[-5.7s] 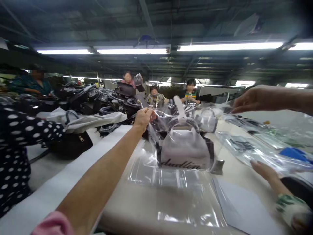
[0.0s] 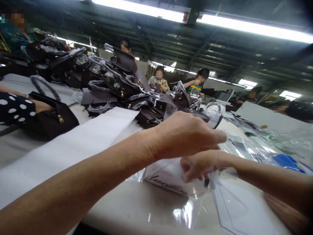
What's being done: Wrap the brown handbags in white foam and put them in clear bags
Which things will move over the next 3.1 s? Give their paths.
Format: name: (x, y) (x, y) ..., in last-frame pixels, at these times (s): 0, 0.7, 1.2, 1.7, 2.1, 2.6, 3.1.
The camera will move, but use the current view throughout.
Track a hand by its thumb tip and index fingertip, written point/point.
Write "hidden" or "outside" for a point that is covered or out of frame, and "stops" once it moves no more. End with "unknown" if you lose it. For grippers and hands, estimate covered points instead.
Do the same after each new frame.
foam-wrapped brown handbag: (179, 166) (179, 166) (197, 144) (270, 116) (240, 131) (236, 134) (236, 134)
clear plastic bag printed dudlin: (181, 163) (183, 152) (207, 139) (274, 109) (242, 129) (238, 132) (238, 132)
white card sheet: hidden (180, 172) (203, 157) (253, 122) (228, 134) (224, 132) (224, 132)
brown handbag with plastic-covered handles: (196, 125) (196, 125) (196, 125) (196, 125) (196, 125) (197, 123) (181, 130)
left hand: (208, 144)/(202, 147) (187, 122)/(182, 124) (227, 104)/(209, 105) (190, 110)/(188, 109) (180, 126)/(180, 126) (198, 120)/(197, 118) (169, 118)/(169, 118)

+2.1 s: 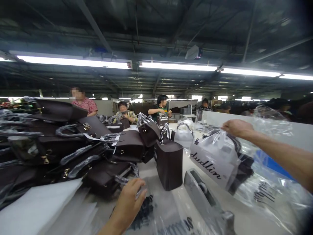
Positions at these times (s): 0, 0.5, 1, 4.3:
foam-wrapped brown handbag: (220, 159) (219, 166) stops
clear plastic bag printed dudlin: (220, 155) (219, 163) stops
white card sheet: (210, 166) (206, 172) (206, 172) hidden
brown handbag with plastic-covered handles: (169, 163) (171, 164) (151, 194) hidden
left hand: (146, 189)/(148, 186) (171, 158)/(169, 156) (127, 181)/(130, 176) unknown
right hand: (220, 129)/(225, 134) (187, 132)/(187, 131) (145, 193)/(144, 180) unknown

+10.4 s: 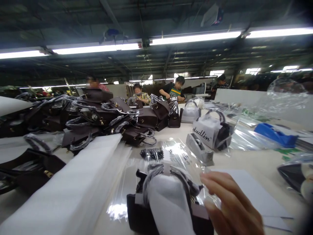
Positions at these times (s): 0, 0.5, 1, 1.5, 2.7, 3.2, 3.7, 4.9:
brown handbag with plastic-covered handles: (169, 206) (168, 197) (172, 198) (172, 199) (172, 176) (168, 183) (164, 179) (168, 179)
white foam sheet: (169, 206) (162, 203) (156, 201) (165, 231) (201, 146) (177, 143) (162, 138) (158, 139)

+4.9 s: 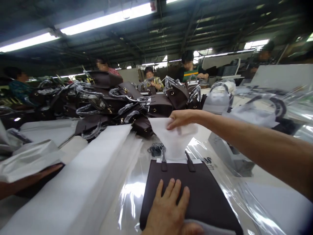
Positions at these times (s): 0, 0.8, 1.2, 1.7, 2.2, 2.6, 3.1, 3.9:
white foam sheet: (174, 137) (197, 203) (200, 200) (194, 203) (198, 200) (200, 202) (203, 197) (195, 197)
left hand: outside/(189, 190) (188, 217)/(193, 207) outside/(221, 230) (173, 230)/outside outside outside/(226, 225) outside/(228, 228) outside/(229, 234)
right hand: (168, 128)/(172, 128) outside outside outside/(197, 230) outside outside/(233, 225) (238, 228)/(238, 228) (232, 220)/(231, 205)

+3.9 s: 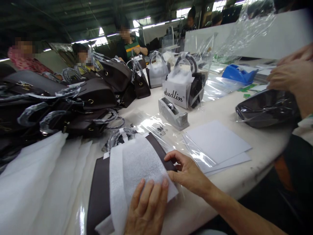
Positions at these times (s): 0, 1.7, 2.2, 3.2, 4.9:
white foam sheet: (137, 175) (132, 176) (131, 178) (133, 178) (122, 172)
piece of clear tape: hidden (185, 123) (159, 203) (164, 204) hidden
left hand: (156, 200)/(166, 186) (154, 204)/(162, 194) (155, 201)/(150, 196) (159, 202)/(162, 196) unknown
right hand: (167, 173)/(166, 162) (184, 120)/(188, 125) (160, 204)/(164, 209) (164, 207)/(168, 205) (113, 165)/(111, 161)

